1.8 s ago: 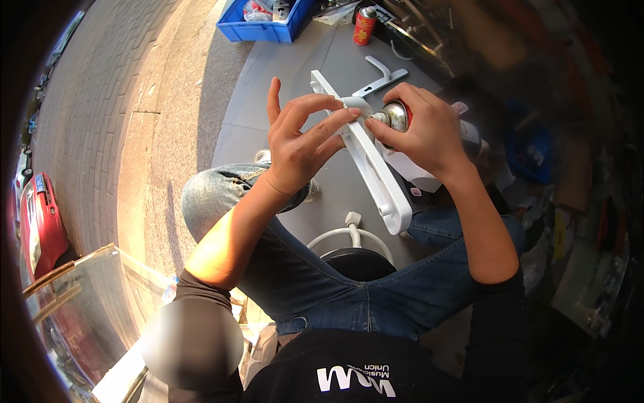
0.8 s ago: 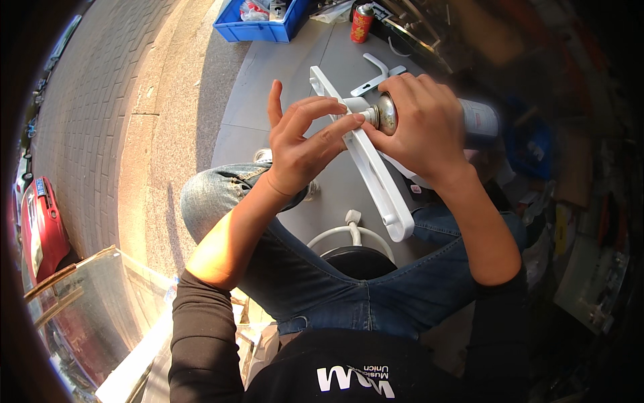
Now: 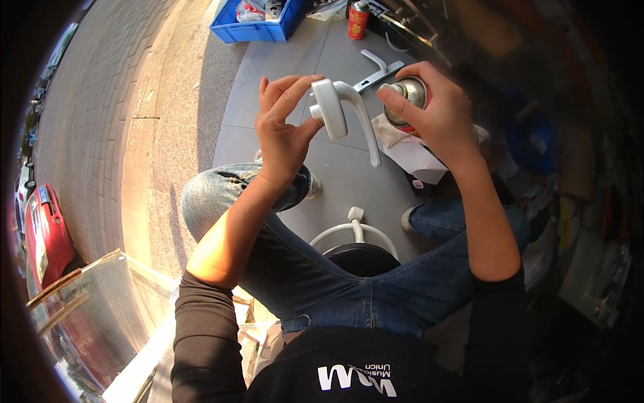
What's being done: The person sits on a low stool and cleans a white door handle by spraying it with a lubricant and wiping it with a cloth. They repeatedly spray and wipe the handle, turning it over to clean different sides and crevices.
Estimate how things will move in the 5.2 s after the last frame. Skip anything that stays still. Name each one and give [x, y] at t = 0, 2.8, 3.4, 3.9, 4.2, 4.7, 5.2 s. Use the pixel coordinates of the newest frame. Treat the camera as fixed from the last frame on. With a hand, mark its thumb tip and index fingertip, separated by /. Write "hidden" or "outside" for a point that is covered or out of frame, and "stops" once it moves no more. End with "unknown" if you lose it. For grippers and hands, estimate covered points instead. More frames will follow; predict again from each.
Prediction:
white door handle with backplate: [332, 109] [385, 34] [425, 65] [433, 86] [427, 82] [429, 75] [441, 123]
lubricant spray can: [415, 101] [457, 179] stops
pink cloth: [390, 132] [450, 98] [444, 116] [432, 123] [435, 124] [406, 114] [449, 88]
left hand: [326, 116]/[318, 81] [381, 77]/[373, 30] [411, 92]/[417, 52] [414, 104]/[433, 68] [410, 103]/[430, 65] [422, 100]/[424, 61] [431, 119]/[443, 91]
right hand: [383, 98]/[406, 82] [444, 94]/[449, 68] [415, 112]/[411, 84] [414, 106]/[414, 80] [423, 105]/[423, 83] [435, 74]/[424, 73] [426, 103]/[423, 77]

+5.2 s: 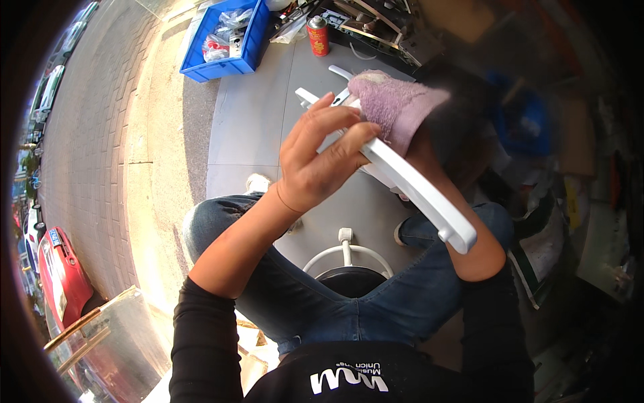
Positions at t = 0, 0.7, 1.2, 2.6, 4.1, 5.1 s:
white door handle with backplate: [380, 154] [336, 159] [367, 170] [360, 102] [342, 63] [369, 83]
pink cloth: [392, 106] [385, 133] [384, 127] [367, 141] [342, 143] [359, 128]
left hand: [372, 150]/[373, 118] [288, 74]/[317, 118] [322, 82]/[330, 127] [307, 62]/[314, 107] [299, 48]/[317, 83] [341, 63]/[328, 85]
right hand: [365, 132]/[359, 101] [354, 160]/[349, 129] [360, 150]/[357, 123] [364, 133]/[350, 122] [367, 130]/[351, 116] [353, 110]/[347, 106]

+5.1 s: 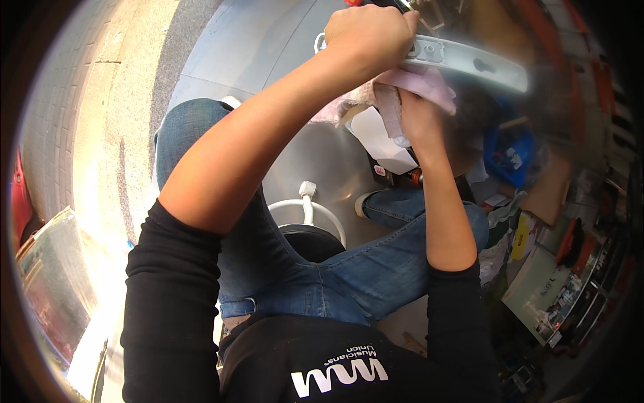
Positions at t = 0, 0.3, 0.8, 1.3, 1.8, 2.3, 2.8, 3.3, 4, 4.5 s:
white door handle with backplate: [431, 52] [404, 8] [442, 68] [435, 60] [427, 44] [374, 2] [405, 53] [412, 129] [367, 152] [336, 1]
pink cloth: [397, 89] [386, 98] [414, 98] [402, 99] [396, 95] [383, 91] [377, 100] [438, 60] [394, 155] [431, 125]
left hand: [415, 20]/[383, 32] outside [425, 20]/[385, 42] [426, 25]/[389, 43] outside/[366, 24] outside/[369, 1] outside/[376, 25] [422, 21]/[381, 49] [394, 25]/[355, 69] outside/[319, 4]
right hand: [401, 69]/[395, 62] [419, 89]/[406, 75] [393, 82]/[391, 74] [388, 88]/[391, 78] [377, 100]/[378, 87] [412, 78]/[408, 61] [423, 78]/[417, 57] [421, 56]/[402, 52] [409, 107]/[362, 108] [419, 126]/[404, 109]

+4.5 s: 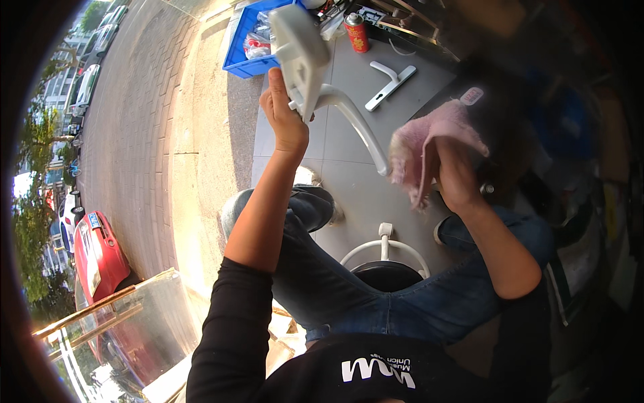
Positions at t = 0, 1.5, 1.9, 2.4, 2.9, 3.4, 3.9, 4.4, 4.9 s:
white door handle with backplate: [307, 86] [370, 72] [349, 137] [362, 151] [366, 165] [365, 169] stops
pink cloth: [433, 141] [390, 151] [411, 138] [433, 137] [435, 143] stops
left hand: [267, 74]/[300, 92] [334, 50]/[337, 83] [337, 66]/[368, 83] [375, 118]/[392, 98] [381, 126]/[390, 110] stops
right hand: [420, 147]/[405, 138] [383, 152]/[378, 140] [431, 109]/[420, 101] [442, 119]/[433, 114] [448, 121]/[438, 117] [448, 122]/[437, 117] stops

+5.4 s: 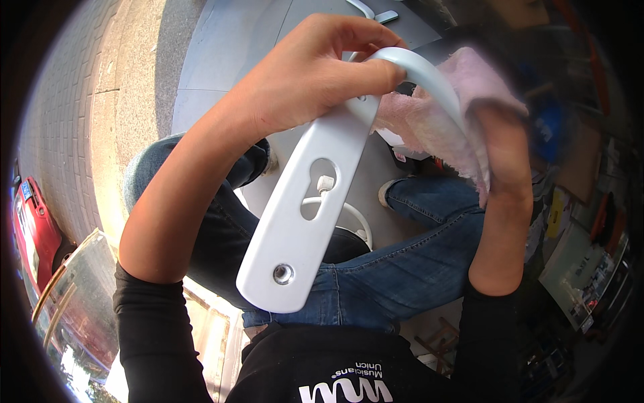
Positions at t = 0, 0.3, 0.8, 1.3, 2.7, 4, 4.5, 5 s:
white door handle with backplate: [339, 133] [341, 133] [340, 134] [341, 135] [337, 137] [345, 123] [368, 155] [414, 125]
pink cloth: [451, 116] [452, 116] [451, 117] [451, 117] [452, 119] [440, 117] [427, 97] [435, 77]
left hand: [398, 81]/[396, 55] [396, 80]/[404, 55] [394, 81]/[400, 56] [397, 82]/[402, 57] [397, 86]/[402, 63] [390, 48]/[392, 66] [383, 67]/[382, 70] [382, 73]/[388, 67]
right hand: [473, 96]/[455, 85] [473, 96]/[454, 85] [472, 95]/[455, 86] [476, 95]/[458, 82] [471, 87]/[438, 86] [462, 88]/[436, 80] [404, 119]/[406, 89] [417, 91]/[400, 77]

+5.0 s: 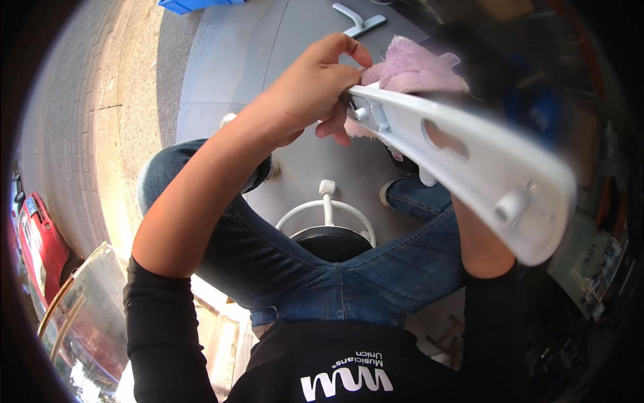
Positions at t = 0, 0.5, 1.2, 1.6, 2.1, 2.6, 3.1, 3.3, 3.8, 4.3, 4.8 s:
white door handle with backplate: [397, 119] [336, 119] [339, 137] [350, 169] [353, 164] [340, 135] [334, 20] [404, 41] [394, 70] [446, 99] [397, 77]
pink cloth: [413, 73] [413, 84] [420, 86] [394, 99] [421, 86] [456, 87] [465, 101] [469, 115] [449, 102] [462, 63] [558, 100]
left hand: [363, 75]/[369, 68] [365, 62]/[373, 54] [370, 68]/[378, 61] [358, 63]/[367, 55] [371, 67]/[379, 57] [344, 40]/[355, 36] outside/[334, 17] [369, 27]/[391, 69] [366, 119]/[372, 101] [394, 123]/[408, 95] [393, 101]/[401, 126]
right hand: [397, 87]/[381, 77] [429, 74]/[401, 80] [438, 82]/[412, 73] [371, 125]/[381, 90] [416, 87]/[401, 72] [465, 94]/[443, 64] [483, 66]/[474, 51] [489, 80]/[482, 64] [431, 103]/[426, 100] [517, 58]/[498, 50] [607, 120]/[588, 87]

